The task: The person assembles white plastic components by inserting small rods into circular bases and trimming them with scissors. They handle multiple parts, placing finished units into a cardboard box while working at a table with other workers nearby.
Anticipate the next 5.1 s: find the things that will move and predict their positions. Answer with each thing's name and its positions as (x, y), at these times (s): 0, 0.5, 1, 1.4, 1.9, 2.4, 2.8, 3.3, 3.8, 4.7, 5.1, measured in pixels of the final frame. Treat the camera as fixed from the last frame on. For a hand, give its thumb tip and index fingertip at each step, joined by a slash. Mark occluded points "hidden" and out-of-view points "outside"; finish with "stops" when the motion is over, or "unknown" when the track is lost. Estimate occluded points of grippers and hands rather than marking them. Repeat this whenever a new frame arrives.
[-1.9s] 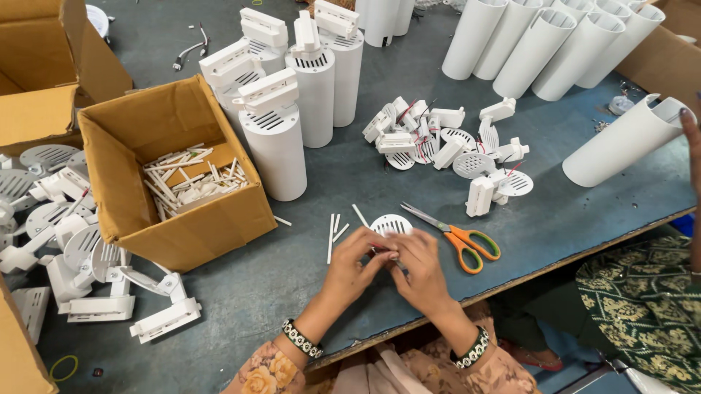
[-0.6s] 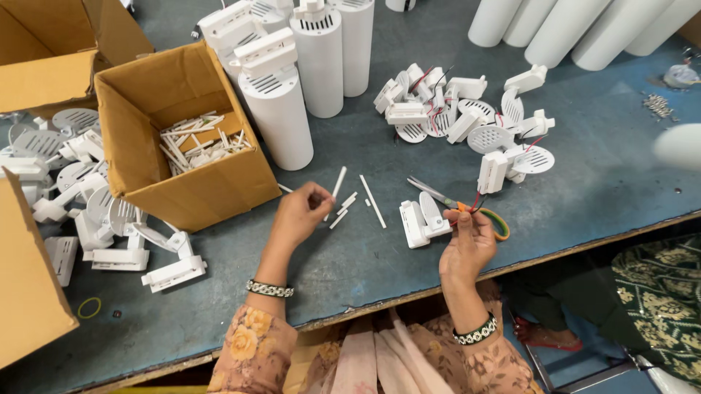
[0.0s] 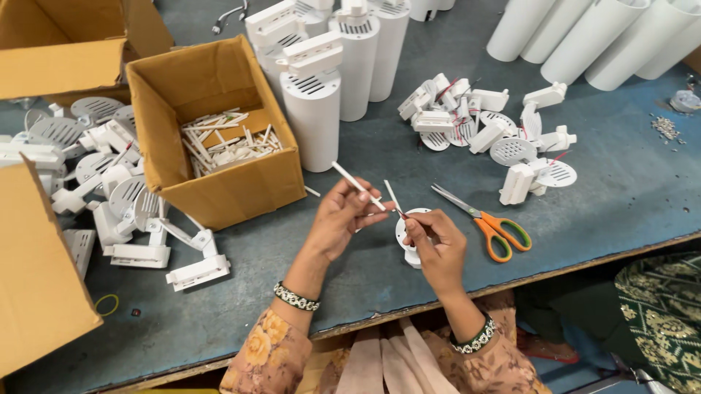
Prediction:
thin white rod: (358, 186) (358, 185) (360, 191) (359, 192) (367, 195) (403, 221) (414, 238) (398, 231) (404, 233) (426, 237) (427, 234)
left hand: (362, 192)/(366, 188) (365, 193)/(369, 189) (372, 198)/(370, 194) (373, 197)/(368, 196) (387, 211)/(382, 204) (413, 240)/(408, 229) (418, 249)/(413, 241) (413, 241)/(405, 236) (426, 245)/(407, 240) (425, 239)/(429, 229) (424, 242)/(434, 234)
right hand: (410, 222)/(408, 217) (399, 224)/(401, 222) (397, 224)/(400, 221) (397, 224)/(400, 221) (397, 233)/(398, 226) (405, 253)/(403, 241) (407, 254)/(405, 241) (404, 256)/(409, 233) (407, 254)/(410, 234) (411, 255)/(417, 231) (414, 254)/(419, 232)

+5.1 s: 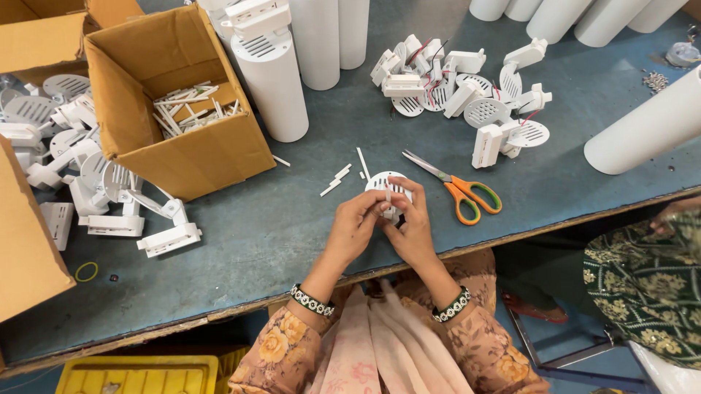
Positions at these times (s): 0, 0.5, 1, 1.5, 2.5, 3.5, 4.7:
white slotted disc with track adapter: (388, 195) (387, 193) (360, 199) (271, 229) hidden hidden hidden
white slotted disc with track adapter: (526, 135) (526, 135) (526, 135) (526, 135) (526, 135) (482, 130) (387, 176)
thin white rod: (388, 197) (331, 211) (273, 225) (212, 239) hidden hidden hidden
thin white rod: (363, 164) (363, 164) (363, 164) (363, 164) (363, 164) (353, 145) (367, 181)
left hand: (385, 205)/(395, 197) (390, 208)/(397, 199) (383, 226)/(363, 189) (242, 235)/(232, 221) (329, 190)/(323, 179) (348, 159)/(352, 161) (378, 179)/(379, 176)
right hand: (380, 218)/(383, 196) (385, 219)/(385, 194) (371, 226)/(374, 182) (381, 213)/(376, 193) (367, 220)/(360, 212) (441, 167)/(457, 150) (380, 201)/(387, 185)

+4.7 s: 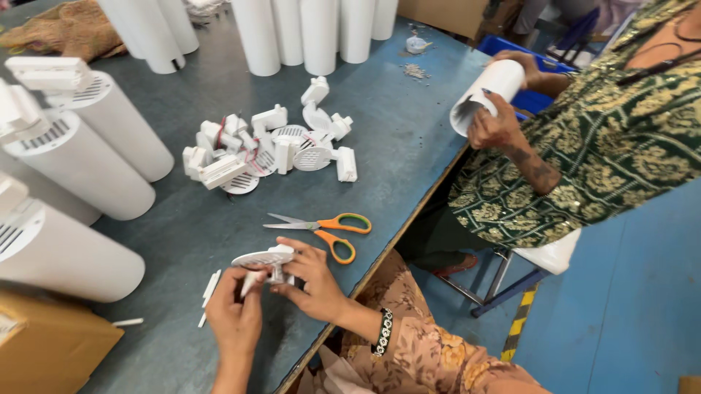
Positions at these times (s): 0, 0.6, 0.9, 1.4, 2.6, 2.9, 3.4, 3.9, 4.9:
white slotted disc with track adapter: (266, 264) (278, 264) (281, 268) (274, 263) (283, 272) (274, 297) (268, 298) (278, 295) (276, 290)
thin white rod: (250, 281) (261, 274) (281, 273) (293, 262) (298, 249) (295, 258) (302, 232) (350, 238) (332, 247)
left hand: (259, 273)/(258, 269) (267, 276)/(267, 266) (277, 282)/(275, 268) (282, 280)/(280, 269) (270, 274)/(265, 271) (260, 279)/(254, 277) (260, 286)/(259, 280) (276, 283)/(271, 283) (275, 271)/(272, 272)
right hand: (274, 291)/(273, 270) (291, 290)/(296, 252) (305, 295)/(305, 267) (304, 252)/(301, 247) (287, 256)/(279, 247) (278, 266)/(275, 255) (293, 249)/(283, 242) (346, 245)/(345, 237) (315, 248)/(325, 242)

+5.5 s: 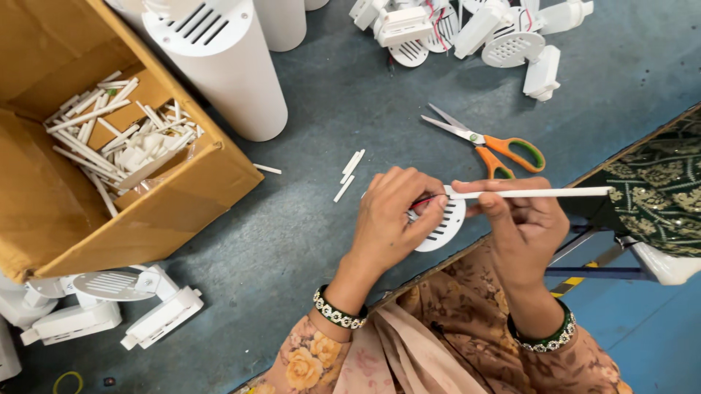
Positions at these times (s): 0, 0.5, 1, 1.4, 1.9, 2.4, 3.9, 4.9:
white slotted disc with track adapter: (435, 219) (450, 237) (454, 248) (453, 251) (455, 253) (473, 253) (469, 227) (450, 205)
thin white rod: (530, 194) (544, 212) (551, 209) (544, 213) (540, 215) (549, 222) (463, 221) hidden
left hand: (446, 199)/(439, 196) (459, 219)/(453, 209) (468, 228)/(458, 217) (465, 230)/(460, 218) (466, 233)/(460, 221) (460, 254)/(459, 221) (461, 235)/(452, 205) (447, 213)/(442, 186)
right hand: (491, 194)/(497, 187) (507, 210)/(513, 201) (520, 211)/(517, 199) (514, 213)/(510, 206) (511, 217)/(508, 210) (527, 223)/(517, 217) (478, 226)/(484, 217) (451, 196)/(448, 198)

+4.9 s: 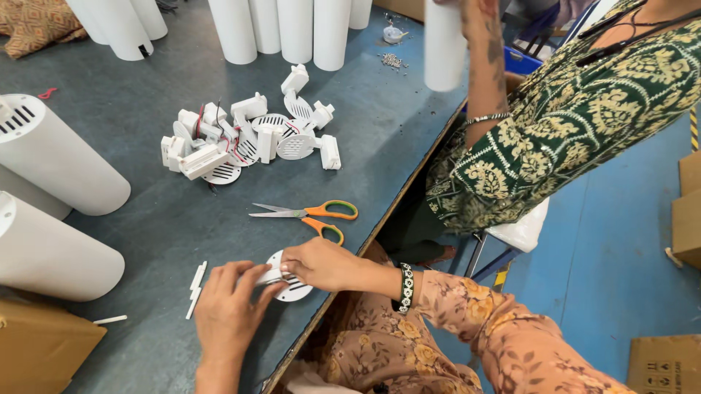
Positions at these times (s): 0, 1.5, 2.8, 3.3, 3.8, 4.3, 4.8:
white slotted disc with track adapter: (286, 277) (258, 275) (258, 272) (262, 279) (265, 278) (261, 278) (256, 273)
thin white rod: hidden (258, 276) (271, 262) (260, 280) (261, 280) (256, 283) (253, 274)
left hand: (281, 285)/(263, 268) (256, 287)/(233, 272) (256, 284)/(232, 270) (260, 289)/(234, 275) (261, 289)/(234, 275) (261, 289)/(238, 275) (260, 286)/(232, 273)
right hand: (286, 268)/(289, 270) (269, 267)/(271, 266) (271, 271)/(269, 257) (267, 262)/(270, 261) (268, 268)/(272, 264) (271, 278)/(269, 272) (266, 273)/(263, 271)

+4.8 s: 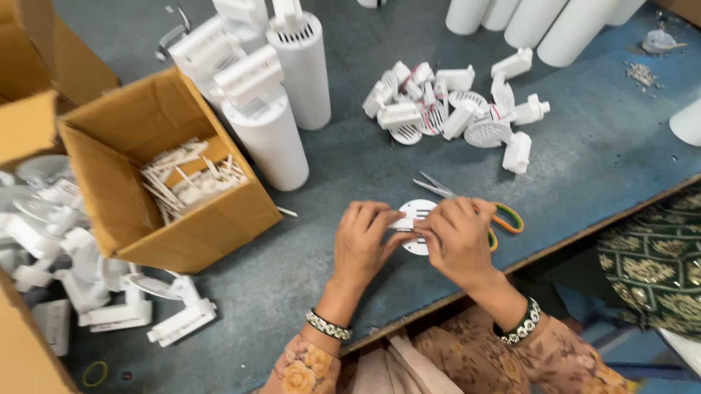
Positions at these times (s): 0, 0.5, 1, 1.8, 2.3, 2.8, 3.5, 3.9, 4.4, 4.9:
white slotted disc with track adapter: (415, 225) (407, 218) (394, 223) (410, 210) (392, 221) (378, 241) (382, 249) (386, 250) (388, 254) (388, 257)
thin white rod: (408, 225) (409, 216) (410, 207) hidden hidden (376, 202) (383, 199) (393, 207) (397, 213) (401, 214)
orange and green scissors: (469, 205) (469, 205) (469, 205) (469, 205) (469, 205) (469, 205) (487, 218) (444, 241) (434, 241) (432, 241)
left hand: (413, 238)/(399, 215) (401, 227)/(387, 204) (394, 226)/(380, 206) (394, 224)/(391, 204) (385, 212)/(382, 210) (374, 205)/(378, 207) (381, 207)/(387, 205) (389, 214)/(392, 214) (392, 216)/(394, 217) (396, 219)/(398, 219)
right hand: (422, 229)/(422, 227) (409, 221)/(415, 214) (401, 218)/(405, 211) (396, 232)/(410, 175) (396, 231)/(390, 187) (443, 213)/(447, 188) (497, 243)/(500, 234) (440, 282)/(448, 235) (429, 271)/(447, 252) (424, 278)/(451, 250)

